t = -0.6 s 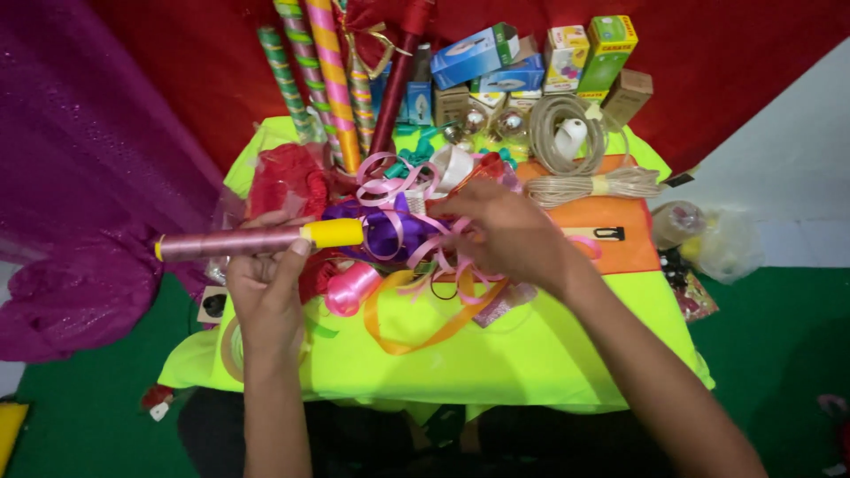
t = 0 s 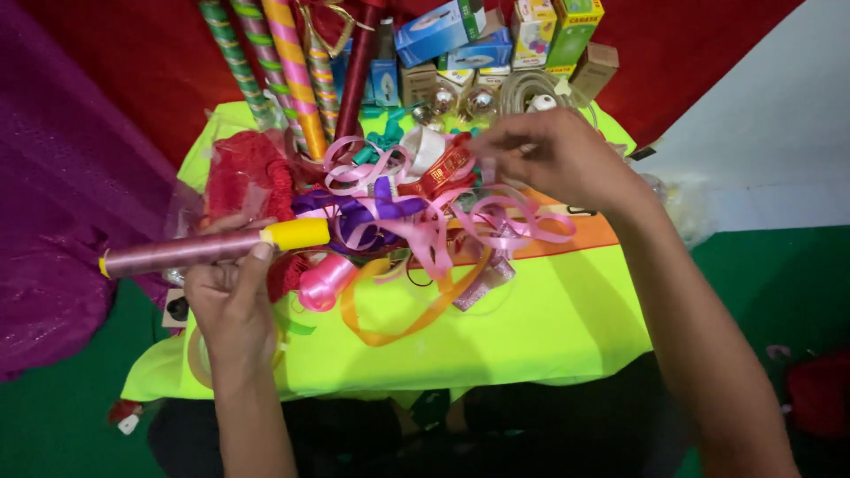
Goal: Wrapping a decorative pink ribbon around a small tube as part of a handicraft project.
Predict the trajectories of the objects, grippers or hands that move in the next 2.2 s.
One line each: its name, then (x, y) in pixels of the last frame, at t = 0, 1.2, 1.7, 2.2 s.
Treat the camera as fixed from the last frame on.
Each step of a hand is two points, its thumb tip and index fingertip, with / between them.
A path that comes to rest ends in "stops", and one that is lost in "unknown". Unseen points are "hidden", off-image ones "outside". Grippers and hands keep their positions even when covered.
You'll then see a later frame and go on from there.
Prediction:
loose tangled light pink ribbon: (494, 219) (494, 218) (494, 218) (467, 204)
right hand: (485, 174)/(472, 154) (389, 287)/(397, 282) (389, 270)/(393, 265) (447, 161)/(441, 155)

